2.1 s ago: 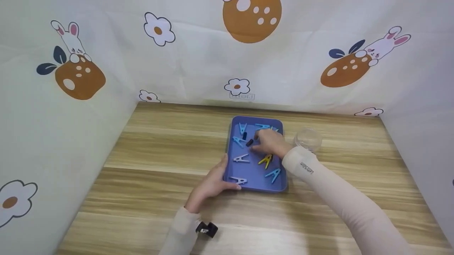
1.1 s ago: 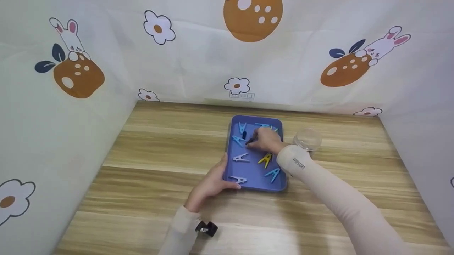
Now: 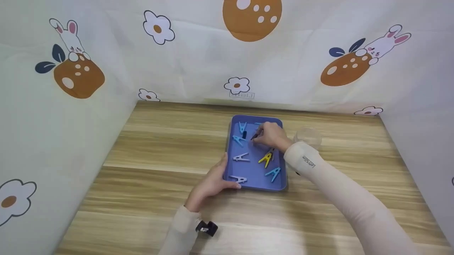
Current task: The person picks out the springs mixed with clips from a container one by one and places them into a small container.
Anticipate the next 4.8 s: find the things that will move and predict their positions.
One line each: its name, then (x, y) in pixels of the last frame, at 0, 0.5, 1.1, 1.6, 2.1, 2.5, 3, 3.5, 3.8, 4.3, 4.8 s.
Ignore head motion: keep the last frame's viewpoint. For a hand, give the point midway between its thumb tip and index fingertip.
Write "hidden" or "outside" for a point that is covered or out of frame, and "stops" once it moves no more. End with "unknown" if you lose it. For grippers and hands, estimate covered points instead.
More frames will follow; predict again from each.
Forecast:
small black spring: (254, 137) (254, 137) (257, 133) (263, 131) (272, 131) (276, 131) (282, 129) (292, 129) (296, 130) (301, 131) (306, 133)
right hand: (252, 141) (252, 140) (255, 138) (261, 136) (269, 135) (274, 135) (280, 134) (289, 134) (294, 135) (300, 136) (304, 138)

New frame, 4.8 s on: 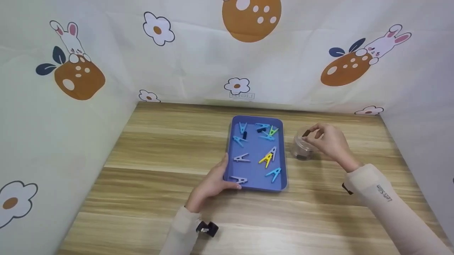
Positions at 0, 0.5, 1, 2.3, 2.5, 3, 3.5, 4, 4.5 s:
small black spring: (306, 133) (311, 137) (309, 138) (304, 145) stops
right hand: (304, 139) (308, 141) (307, 143) (308, 143) (309, 142) (308, 139) (303, 136) (295, 134) (284, 132)

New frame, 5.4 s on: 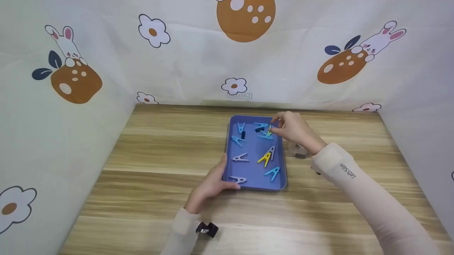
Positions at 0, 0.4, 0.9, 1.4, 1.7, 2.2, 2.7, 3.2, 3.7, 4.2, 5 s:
right hand: (268, 129) (261, 131) (256, 131) (251, 132) (249, 132) (246, 132) (244, 133) (243, 136) (241, 137) (241, 138) (245, 138)

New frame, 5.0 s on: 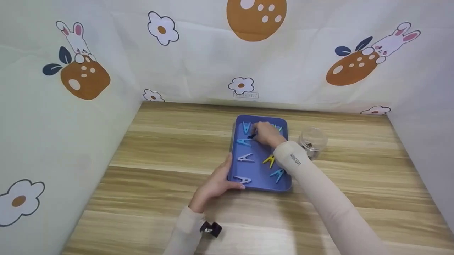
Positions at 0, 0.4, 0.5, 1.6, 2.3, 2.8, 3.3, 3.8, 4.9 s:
small black spring: (251, 137) (252, 137) (252, 136) (251, 132) (253, 131) (256, 132) (260, 133) (267, 133) (281, 131)
right hand: (250, 138) (251, 138) (252, 138) (251, 133) (252, 134) (254, 135) (259, 135) (265, 136) (280, 133)

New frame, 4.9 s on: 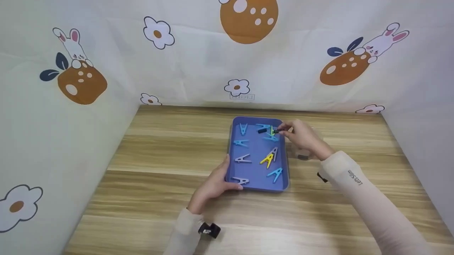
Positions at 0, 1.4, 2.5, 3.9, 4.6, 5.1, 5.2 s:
small black spring: (277, 131) (301, 130) (305, 138) (303, 141) stops
right hand: (277, 133) (300, 133) (304, 139) (295, 129) (278, 127) (270, 124) (269, 123)

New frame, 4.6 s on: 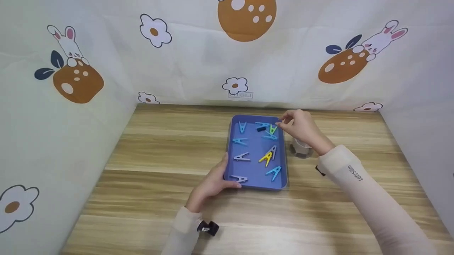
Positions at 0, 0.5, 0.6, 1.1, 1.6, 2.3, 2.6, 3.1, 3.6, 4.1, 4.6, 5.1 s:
right hand: (276, 125) (269, 122) (267, 122) (262, 120) (261, 120) (259, 128) (259, 133) (259, 131) (259, 130) (259, 130) (252, 128) (253, 128)

